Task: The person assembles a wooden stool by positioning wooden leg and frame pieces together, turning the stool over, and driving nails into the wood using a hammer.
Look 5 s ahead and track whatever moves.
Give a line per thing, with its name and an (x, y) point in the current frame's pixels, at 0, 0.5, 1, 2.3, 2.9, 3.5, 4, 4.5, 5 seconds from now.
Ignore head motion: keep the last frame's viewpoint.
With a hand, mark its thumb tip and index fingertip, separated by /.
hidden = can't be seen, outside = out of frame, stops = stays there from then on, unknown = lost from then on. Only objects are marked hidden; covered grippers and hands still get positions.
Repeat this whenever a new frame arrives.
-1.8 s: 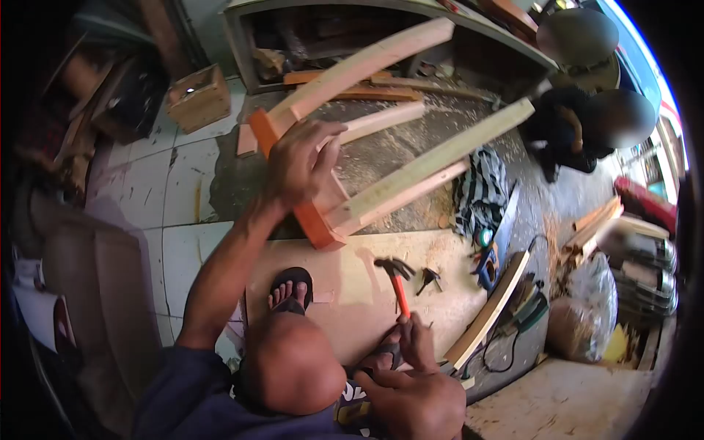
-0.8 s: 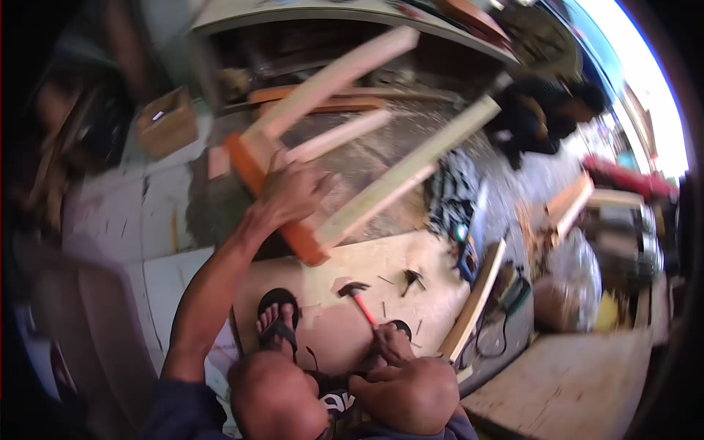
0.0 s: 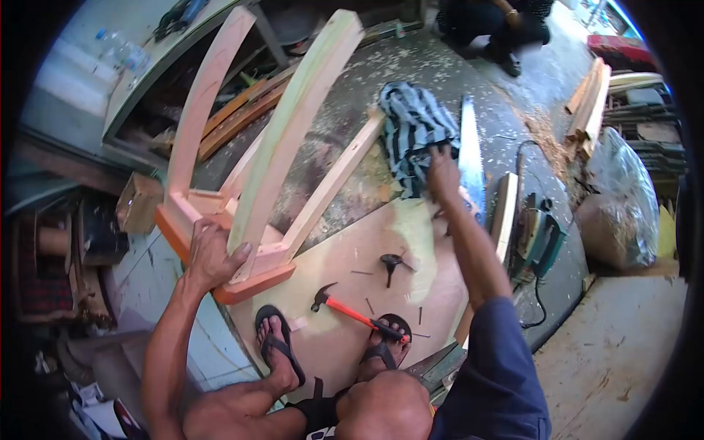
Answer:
wooden stool: (248, 192) (244, 197) (250, 188) (204, 226) (235, 219) (241, 199) (237, 201) (180, 229) (186, 226)
claw hammer with orange handle: (352, 313) (352, 313) (352, 313) (379, 293) (348, 330) stops
left hand: (249, 246)/(237, 237) (249, 246)/(239, 237) (250, 248)/(239, 238) (202, 217)/(206, 220) (204, 214)/(205, 218) (202, 213)/(205, 221) (199, 217)/(204, 218) (244, 322)/(239, 321) (226, 307)/(220, 304)
right hand: (435, 160)/(434, 151) (448, 151)/(448, 139) (402, 117)/(405, 111) (378, 308)/(386, 309) (366, 295)/(372, 293) (421, 150)/(428, 151) (404, 218)/(406, 214) (248, 315)/(243, 291) (253, 242)/(239, 215)

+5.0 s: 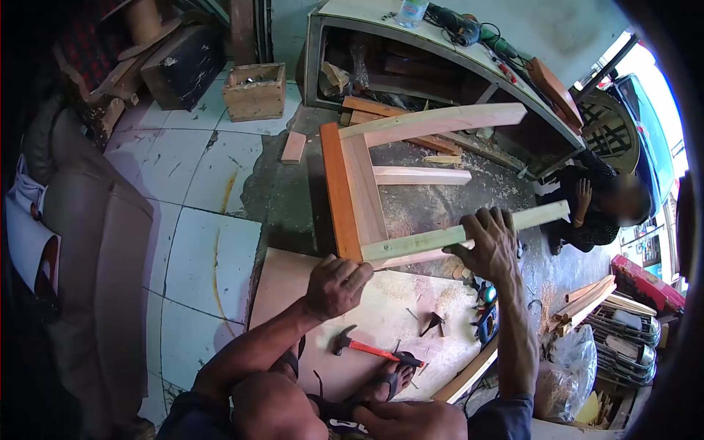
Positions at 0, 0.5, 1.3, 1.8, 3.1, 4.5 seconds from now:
wooden stool: (394, 185) (381, 196) stops
claw hammer with orange handle: (372, 350) (372, 350) (415, 269) hidden (412, 267) (458, 308)
long metal nail: (379, 277) (355, 264) (365, 253) (367, 254) (376, 259) (389, 268)
left hand: (364, 274)/(368, 269) (356, 276)/(363, 276) (367, 262)/(375, 272) (367, 266)/(375, 278) (377, 265)/(386, 278) (388, 278)/(396, 292)
right hand: (449, 250)/(466, 230) (407, 308)/(414, 293) (415, 305)/(422, 282) (430, 291)/(439, 297) (425, 301)/(437, 308) (446, 339)/(437, 348)

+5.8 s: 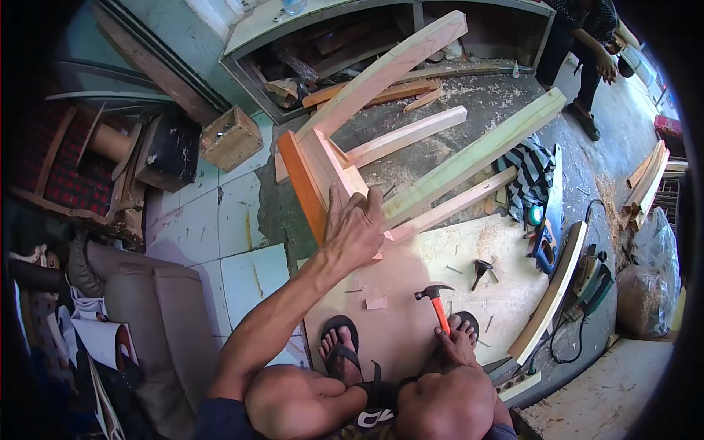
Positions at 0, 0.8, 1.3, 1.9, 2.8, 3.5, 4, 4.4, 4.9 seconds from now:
wooden stool: (368, 165) (379, 177) (363, 159) (355, 154) (358, 172) (353, 163) (358, 169) (371, 177) (361, 175)
left hand: (383, 233)/(373, 198) (386, 222)/(362, 188) (360, 132)/(326, 114) (346, 116)/(316, 105) (355, 194)/(344, 188) (352, 191)/(344, 190) (344, 169)/(339, 166) (321, 189)/(340, 192) (327, 214)/(341, 208)
right hand: (437, 330)/(450, 327) (437, 332)/(451, 325) (435, 331)/(448, 326) (434, 330)/(449, 326) (477, 239)/(489, 225) (483, 143)/(515, 138) (404, 136)/(417, 126) (291, 128)/(310, 108) (282, 187)/(287, 153)

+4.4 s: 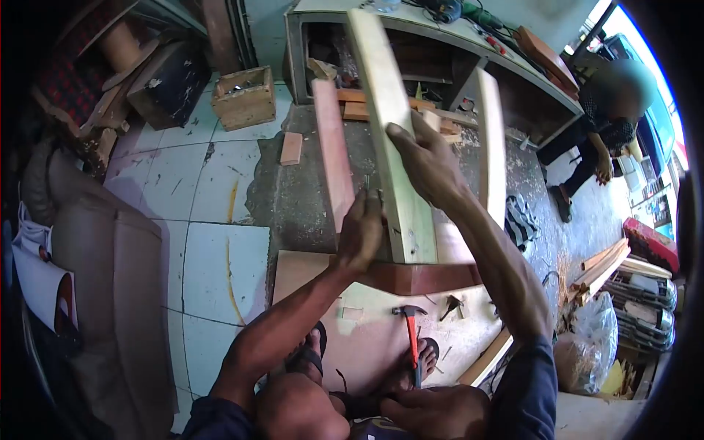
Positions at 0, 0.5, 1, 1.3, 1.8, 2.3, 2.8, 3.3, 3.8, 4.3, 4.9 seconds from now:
wooden stool: (409, 198) (395, 191) stops
claw hammer with orange handle: (414, 338) (414, 338) (423, 340) (488, 314) (449, 290) (409, 292) (428, 272) (448, 279) (403, 291) (406, 283) (480, 310)
long metal nail: hidden hidden (378, 241) (384, 241) (384, 243) (382, 244) (388, 243) (388, 243) (385, 244) (388, 243) (394, 237)
left hand: (373, 194)/(382, 202) (355, 218)/(367, 216) (363, 251)/(360, 256) (375, 253)/(369, 251) (372, 253)/(367, 256) (373, 258)/(369, 263) (374, 254)/(368, 259) (378, 260)/(373, 268) (377, 259)/(375, 267) (380, 251)/(377, 267) (385, 251)/(378, 261)
right hand: (390, 127)/(399, 115) (346, 178)/(354, 145) (410, 416)/(394, 410) (476, 333)/(478, 330) (435, 337)/(449, 316) (422, 339)/(426, 335) (428, 330)/(430, 331) (429, 329)/(422, 337) (452, 341)/(451, 345) (420, 327)/(418, 334) (456, 353)/(445, 361)

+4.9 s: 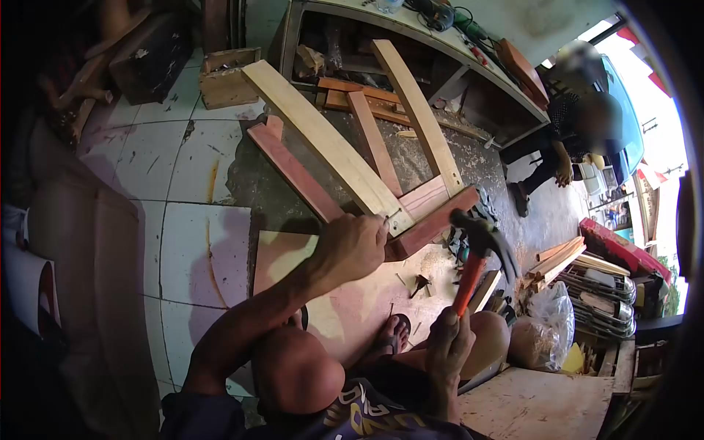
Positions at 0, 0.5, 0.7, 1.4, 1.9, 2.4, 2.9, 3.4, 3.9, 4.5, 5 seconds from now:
wooden stool: (380, 176) (380, 176) (380, 176) (380, 176) (380, 176) (380, 176) (380, 176) (380, 176) (394, 182) (381, 178) (377, 190)
claw hammer with orange handle: (471, 273) (435, 262) (436, 265) (478, 274) (404, 266) (598, 373) (608, 391) (439, 318) (421, 336) (439, 300) (439, 300)
long metal nail: (391, 217) (386, 226) (388, 224) (388, 225) (386, 222) (390, 225) (365, 203) (337, 179) (367, 170) (393, 162) (383, 195)
left hand: (383, 229)/(375, 238) (379, 231)/(369, 238) (376, 233)/(366, 240) (376, 238)/(367, 242) (372, 238)/(366, 240) (375, 239)/(367, 243) (378, 213)/(368, 223) (341, 188)/(331, 205) (408, 185)/(400, 184) (390, 166)/(374, 168) (341, 202)/(333, 211)
right hand: (449, 311)/(437, 321) (419, 305)/(410, 315) (407, 303)/(403, 308) (422, 309)/(405, 325) (401, 313)/(398, 319) (418, 323)/(413, 326) (551, 390)/(535, 374) (375, 366)/(380, 354) (404, 345)/(403, 352) (455, 248)/(454, 245) (482, 199)/(451, 197)

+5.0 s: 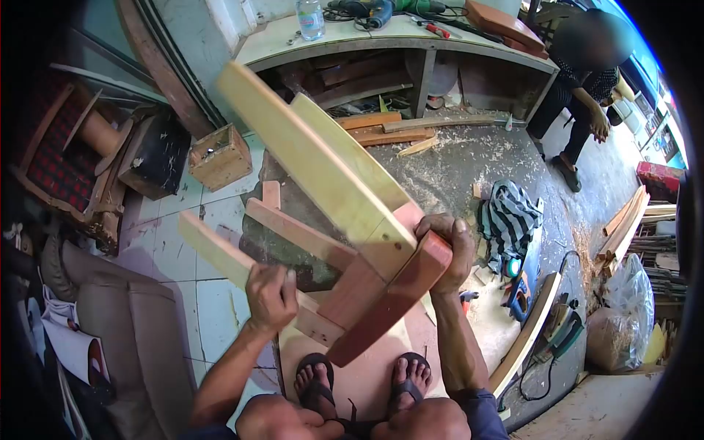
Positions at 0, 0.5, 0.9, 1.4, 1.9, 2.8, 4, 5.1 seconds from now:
wooden stool: (347, 242) (362, 223) stops
claw hammer with orange handle: (466, 301) (464, 310) (463, 314) (462, 317) (467, 316) (448, 312) (444, 321) (446, 324)
long metal nail: (356, 245) (361, 276) (365, 297) (381, 296) (402, 252) (407, 265) (395, 271) (407, 274)
left hand: (293, 271)/(289, 282) (349, 285)/(348, 281) (359, 303)/(367, 295) (381, 307)/(387, 302) (405, 258)/(404, 254) (408, 269)/(406, 262) (394, 279)/(403, 260) (398, 272)/(400, 261)
right hand: (465, 219)/(422, 230) (456, 197)/(429, 224) (443, 219)/(430, 231) (458, 341)/(462, 338) (457, 353)/(457, 352) (440, 345)/(445, 333) (441, 353)/(449, 341) (443, 357)/(448, 345)

